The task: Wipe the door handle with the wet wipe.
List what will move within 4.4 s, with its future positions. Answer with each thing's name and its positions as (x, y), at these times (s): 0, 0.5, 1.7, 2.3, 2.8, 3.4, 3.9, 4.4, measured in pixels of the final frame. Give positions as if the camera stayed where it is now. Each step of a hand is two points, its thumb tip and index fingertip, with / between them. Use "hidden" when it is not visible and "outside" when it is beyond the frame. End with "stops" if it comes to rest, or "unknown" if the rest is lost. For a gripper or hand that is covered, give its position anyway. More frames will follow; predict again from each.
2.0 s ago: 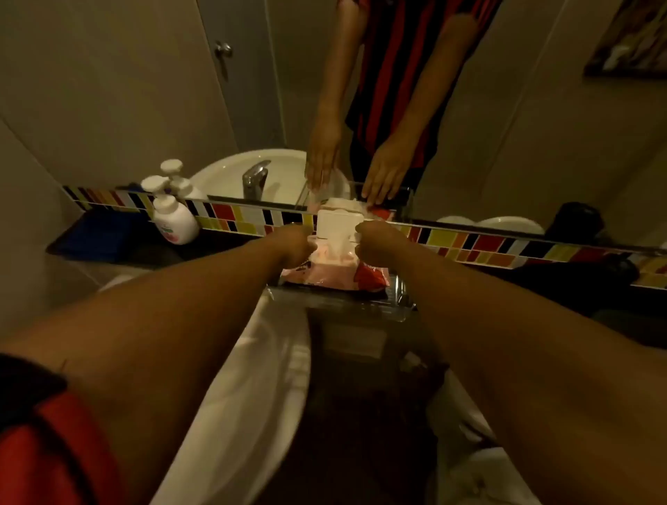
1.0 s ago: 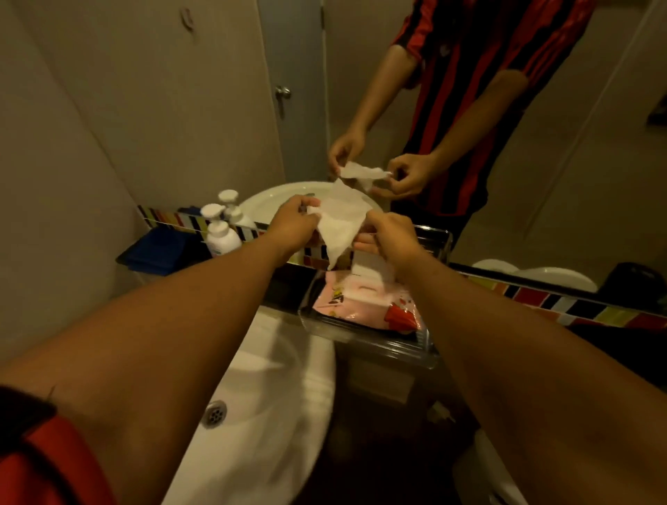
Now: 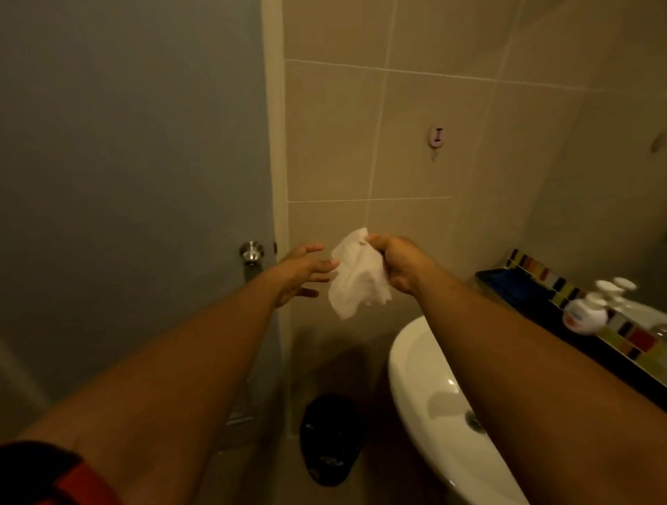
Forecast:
white wet wipe: (359, 275) (295, 249) (252, 251) (254, 229) (253, 239) (251, 259) stops
left hand: (340, 264)/(327, 249) (276, 232)/(277, 235) (233, 238)/(230, 233) (230, 213)/(228, 221) (227, 225)/(225, 239) (230, 253)/(229, 265) (240, 252)/(237, 262) (241, 255)/(242, 257)
right hand: (361, 242)/(357, 248) (283, 212)/(283, 222) (277, 245)/(277, 243) (280, 216)/(280, 220) (279, 227)/(282, 231) (272, 257)/(276, 263) (264, 257)/(261, 261) (257, 256)/(256, 252)

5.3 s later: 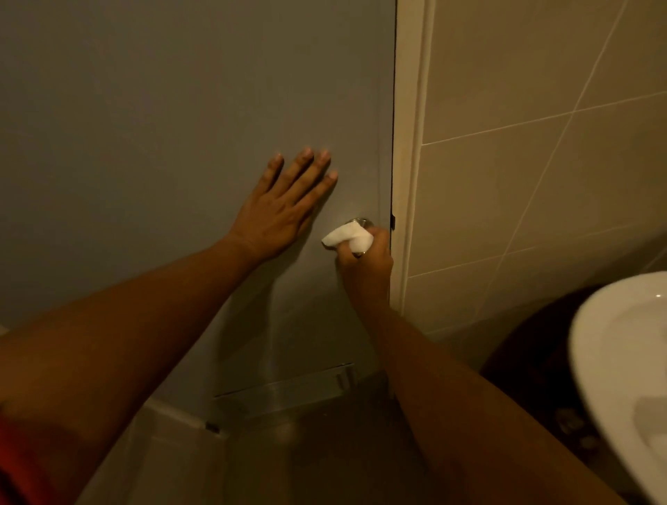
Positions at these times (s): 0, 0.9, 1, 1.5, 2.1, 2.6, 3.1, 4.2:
white wet wipe: (350, 237) (354, 243) (352, 244) (349, 243) (354, 249) (352, 245) (356, 250) (371, 240)
left hand: (312, 199)/(329, 168) (322, 209)/(332, 167) (321, 209)/(333, 167) (320, 208)/(331, 166) (318, 209)/(331, 165) (315, 213)/(331, 167) (324, 218)/(328, 182) (381, 234)/(354, 226)
right hand: (342, 240)/(363, 230) (361, 241)/(380, 239) (348, 242)/(373, 233) (347, 236)/(367, 236) (341, 254)/(370, 235) (344, 243)/(365, 242) (357, 264)/(374, 239) (413, 197)/(389, 156)

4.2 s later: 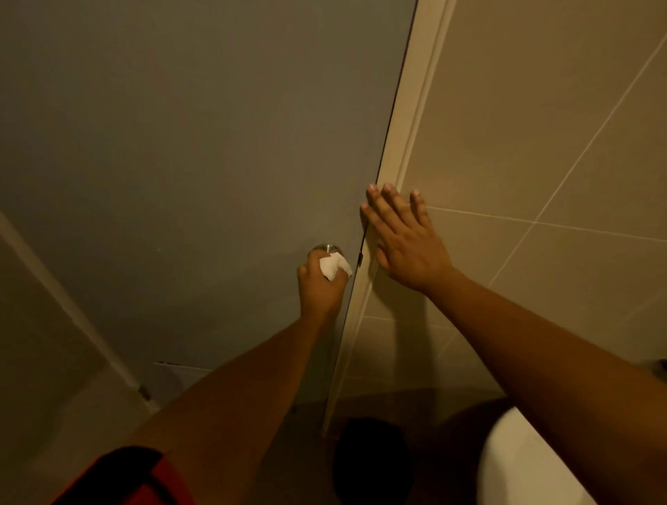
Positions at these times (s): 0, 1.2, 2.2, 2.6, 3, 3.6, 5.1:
white wet wipe: (335, 267) (334, 268) (338, 270) (340, 266) (332, 265) (323, 275) (333, 260)
left hand: (344, 264)/(325, 249) (335, 260)/(330, 269) (339, 265)/(320, 253) (328, 257)/(320, 263) (342, 262)/(322, 257) (314, 274)/(318, 281) (335, 261)/(325, 264)
right hand: (379, 242)/(369, 201) (376, 232)/(355, 202) (362, 233)/(354, 201) stops

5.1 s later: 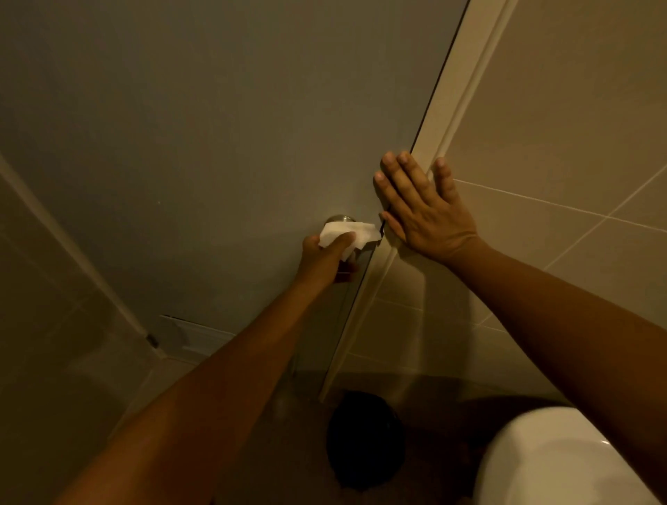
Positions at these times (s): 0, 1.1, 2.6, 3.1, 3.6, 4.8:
white wet wipe: (349, 235) (339, 246) (334, 235) (303, 257) (320, 241) (340, 244)
left hand: (351, 237)/(339, 239) (316, 250)/(323, 241) (301, 206)/(312, 198) (297, 213)/(305, 214) (286, 204)/(293, 205) (318, 242)/(315, 247)
right hand: (385, 208)/(382, 170) (347, 277)/(348, 239) (427, 229)/(411, 238) (283, 263)/(302, 257) (340, 236)/(340, 247) (348, 258)/(347, 279)

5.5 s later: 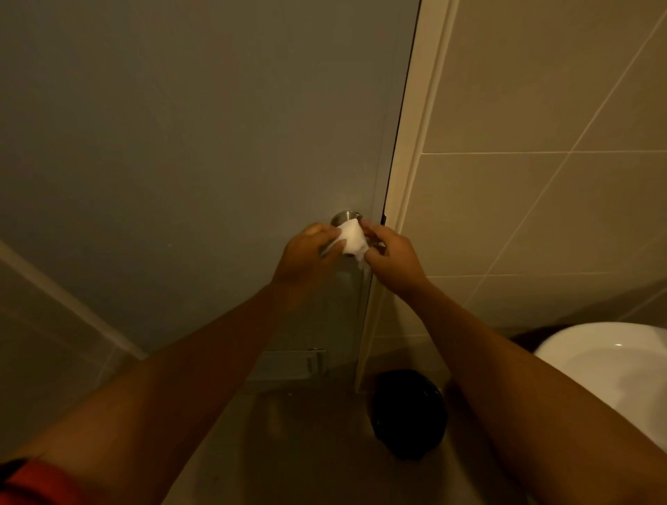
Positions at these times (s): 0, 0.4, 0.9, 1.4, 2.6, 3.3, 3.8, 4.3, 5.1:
left hand: (338, 241)/(336, 232) (340, 247)/(335, 231) (339, 248)/(341, 227) (341, 237)/(340, 230) (351, 249)/(358, 222) (353, 249)/(354, 221) (346, 249)/(349, 222) (340, 238)/(339, 225) (337, 231)/(336, 233)
right hand: (363, 249)/(361, 223) (360, 244)/(363, 235) (349, 248)/(360, 231) (363, 244)/(367, 240) (353, 253)/(352, 242) (354, 248)/(353, 243) (355, 252)/(354, 247) (346, 249)/(350, 227) (357, 226)/(356, 242)

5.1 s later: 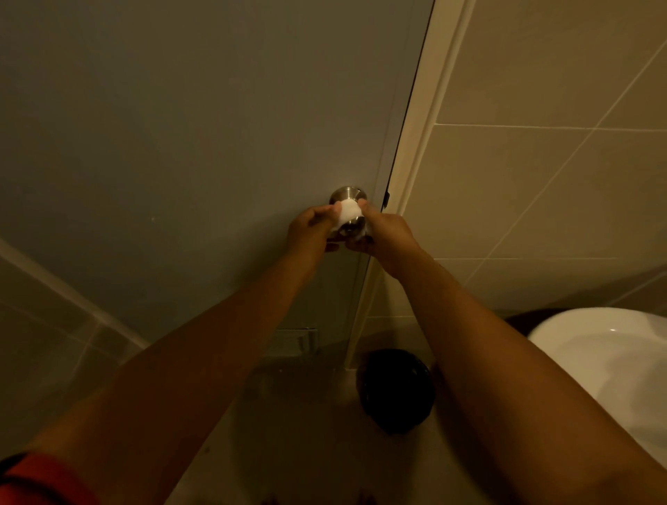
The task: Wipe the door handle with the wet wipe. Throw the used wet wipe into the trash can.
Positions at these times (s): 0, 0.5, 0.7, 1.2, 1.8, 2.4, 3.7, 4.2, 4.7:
white wet wipe: (349, 213) (353, 220) (363, 219) (508, 264) outside outside (405, 376) (402, 393) (402, 393)
left hand: (337, 208)/(335, 210) (334, 214)/(330, 211) (344, 213)/(347, 204) (461, 250)/(482, 237) outside outside (391, 371)/(386, 367) (399, 358)/(398, 353) (445, 294)/(438, 296)
right hand: (359, 204)/(356, 221) (377, 225)/(378, 213) (394, 233)/(393, 209) (525, 282)/(527, 256) outside outside (418, 383)/(421, 381) (428, 375)/(431, 370) (484, 318)/(487, 307)

